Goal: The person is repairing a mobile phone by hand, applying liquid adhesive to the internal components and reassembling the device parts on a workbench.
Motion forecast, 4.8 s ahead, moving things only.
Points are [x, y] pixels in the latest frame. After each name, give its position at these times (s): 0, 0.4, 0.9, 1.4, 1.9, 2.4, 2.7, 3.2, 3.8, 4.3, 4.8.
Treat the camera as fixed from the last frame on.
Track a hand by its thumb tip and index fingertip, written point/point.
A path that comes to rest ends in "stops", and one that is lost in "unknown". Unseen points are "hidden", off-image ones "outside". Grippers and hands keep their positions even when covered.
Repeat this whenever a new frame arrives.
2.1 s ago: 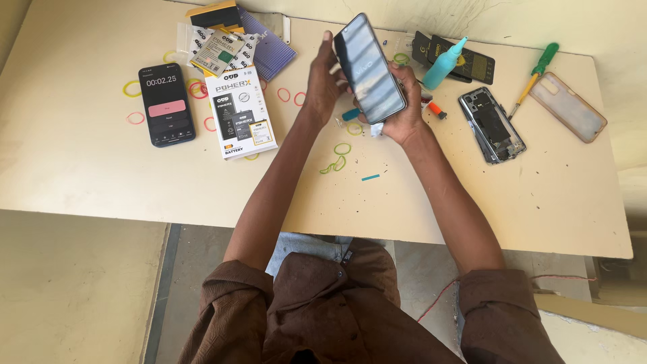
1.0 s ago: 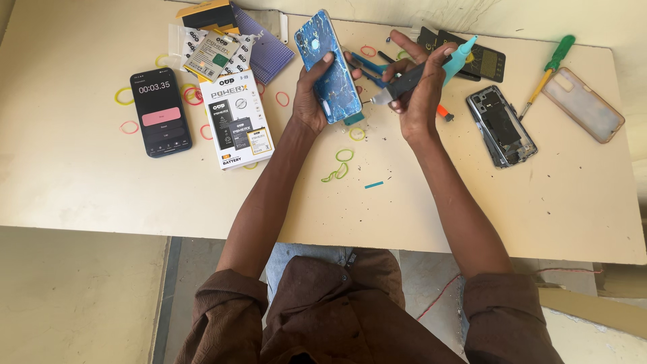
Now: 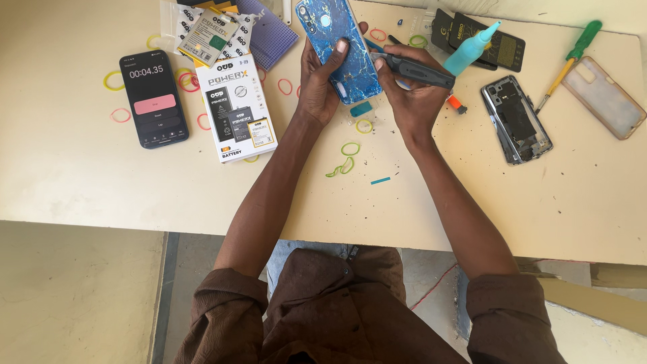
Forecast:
black-handled pry knife: [414, 70] [391, 89] [410, 71] [415, 66] [419, 64] [414, 71] [410, 74] [414, 72] [411, 72] [411, 73] [390, 90]
right hand: [380, 63]/[388, 50] [374, 67]/[378, 55] [377, 59]/[383, 53] [379, 67]/[380, 56] [381, 63]/[384, 54] [378, 62]/[381, 56] [376, 62]/[380, 55] [375, 69]/[379, 59] [371, 78]/[374, 69] [374, 68]/[377, 60] [368, 71]/[370, 63]

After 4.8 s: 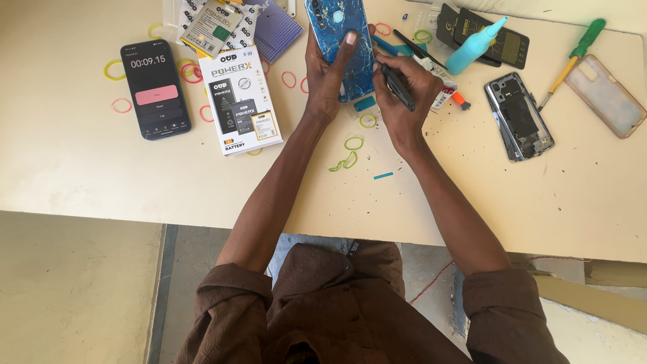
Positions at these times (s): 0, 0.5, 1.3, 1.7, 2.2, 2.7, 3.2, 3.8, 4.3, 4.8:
blue marbled-back smartphone: [342, 45] [342, 47] [345, 47] [340, 45] [336, 44] [335, 47] [332, 46] [337, 48] [335, 50] [350, 35]
black-handled pry knife: [396, 86] [419, 68] [422, 65] [422, 65] [420, 72] [405, 84] [408, 82] [419, 71] [417, 73] [422, 64]
left hand: [353, 38]/[341, 15] [352, 38]/[346, 18] [353, 38]/[349, 19] [348, 39]/[343, 18] [352, 42]/[335, 16] [348, 36]/[346, 22] [347, 35]/[355, 29] [346, 36]/[351, 29] [341, 33]/[351, 27] [284, 36]/[352, 16]
right hand: [375, 66]/[377, 58] [380, 68]/[380, 61] [382, 71]/[382, 64] [381, 61]/[384, 49] [382, 67]/[386, 57] [376, 71]/[379, 63] [375, 68]/[379, 59] [379, 76]/[378, 69] [377, 74]/[378, 68] [399, 48]/[395, 57]

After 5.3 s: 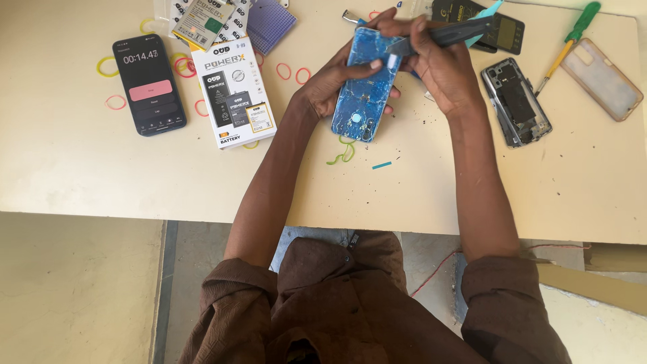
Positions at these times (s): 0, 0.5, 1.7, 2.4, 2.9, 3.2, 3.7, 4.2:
blue marbled-back smartphone: [366, 85] [354, 73] [353, 76] [353, 84] stops
black-handled pry knife: [445, 35] [436, 55] [429, 52] [435, 49] [423, 61] [430, 56] stops
left hand: [377, 65]/[384, 20] [356, 43]/[354, 14] [373, 55]/[359, 23] [371, 54]/[363, 31] [373, 51]/[362, 30] [367, 44]/[361, 30] stops
right hand: [422, 29]/[398, 36] [398, 40]/[395, 23] [389, 43]/[392, 35] [389, 54]/[392, 46] [384, 50]/[387, 47] [387, 53]/[389, 47] stops

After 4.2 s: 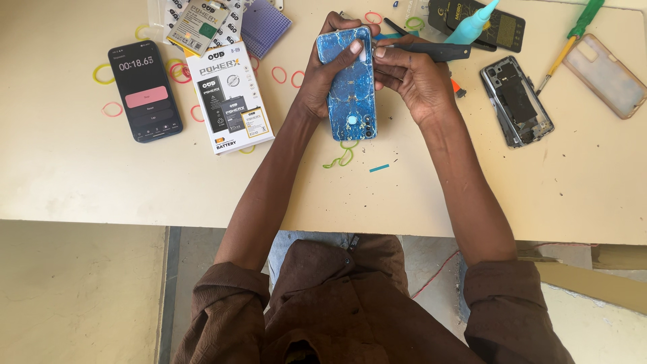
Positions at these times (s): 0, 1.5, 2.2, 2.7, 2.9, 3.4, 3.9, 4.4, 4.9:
blue marbled-back smartphone: [348, 84] [345, 83] [332, 71] [336, 74] [337, 75] [338, 77] [338, 80] [336, 78] [343, 82]
black-handled pry knife: [425, 52] [420, 56] [373, 83] [371, 91] stops
thin black plastic sheet: [473, 20] [473, 20] [473, 20] [477, 19] [467, 18] [433, 15] [384, 10] [426, 4] [427, 12]
left hand: [357, 42]/[354, 27] [354, 42]/[350, 27] [321, 28]/outside [329, 31]/[343, 4] [332, 32]/[345, 6] [335, 31]/[348, 5] [352, 43]/[356, 15] [347, 43]/[358, 15] [358, 52]/[364, 20]
right hand: [385, 52]/[387, 44] [379, 61]/[380, 55] [373, 96]/[386, 87] [471, 46]/[480, 13] [456, 37]/[468, 21] unknown

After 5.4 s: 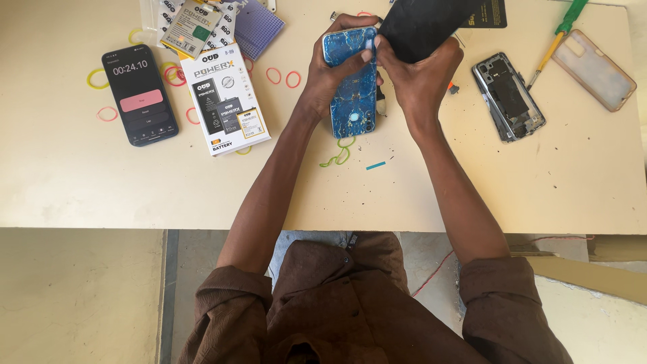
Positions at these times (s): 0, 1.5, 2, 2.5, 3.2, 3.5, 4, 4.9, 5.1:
blue marbled-back smartphone: [351, 83] [344, 91] [350, 98] [352, 109] [353, 98] stops
thin black plastic sheet: [430, 16] [411, 21] [405, 17] [388, 19] [363, 15] [352, 14] [349, 10] [352, 8] outside
turquoise squeeze bottle: [454, 32] [454, 32] [454, 32] [454, 32] [442, 23] [427, 16] [403, 27] [437, 9] [462, 10]
left hand: [373, 58]/[371, 27] [354, 48]/[362, 33] [368, 60]/[370, 46] [382, 85]/[384, 55] [367, 54]/[370, 27] [363, 51]/[368, 27] [364, 51]/[370, 33] [365, 59]/[371, 28] [366, 60]/[376, 32]
right hand: [378, 40]/[397, 40] [378, 55]/[383, 51] [380, 50]/[385, 50] [378, 65]/[391, 63] [429, 31]/[441, 12] [405, 24]/outside [404, 36]/[407, 8] [433, 17]/outside [447, 11]/outside

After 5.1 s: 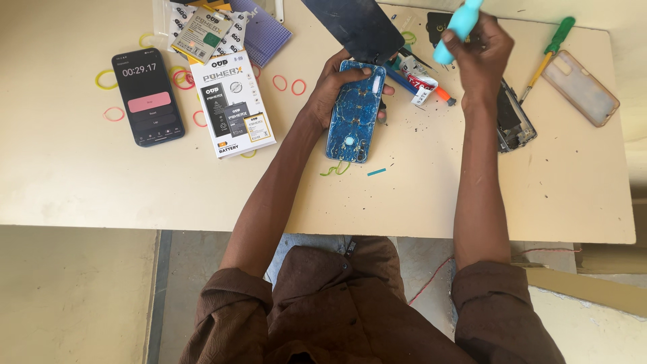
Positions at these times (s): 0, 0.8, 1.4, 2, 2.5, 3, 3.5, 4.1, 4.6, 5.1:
blue marbled-back smartphone: [356, 111] [356, 113] [354, 112] [355, 116] [351, 123] [350, 126] [351, 124] [388, 52] [318, 49] [310, 34]
thin black plastic sheet: [352, 20] [352, 22] [402, 23] [389, 27] [372, 27] [370, 28] [371, 26] [482, 6] [423, 19] [409, 17]
turquoise squeeze bottle: [457, 31] [457, 45] stops
left hand: [368, 75]/[377, 50] [366, 79]/[364, 50] [364, 80]/[378, 59] [371, 98]/[379, 71] [386, 105]/[389, 90] [388, 111]/[396, 100] [385, 103]/[386, 97] [317, 44]/[357, 46] [337, 35]/[331, 20] [331, 21]/[325, 6]
right hand: [442, 35]/[458, 18] [428, 27]/[441, 21] [400, 53]/[411, 55] [390, 78]/[397, 70] [377, 84]/[391, 85] [374, 83]/[387, 86] [372, 78]/[382, 79] [445, 25]/[450, 35] [376, 53]/[375, 54] [370, 41]/[367, 44]

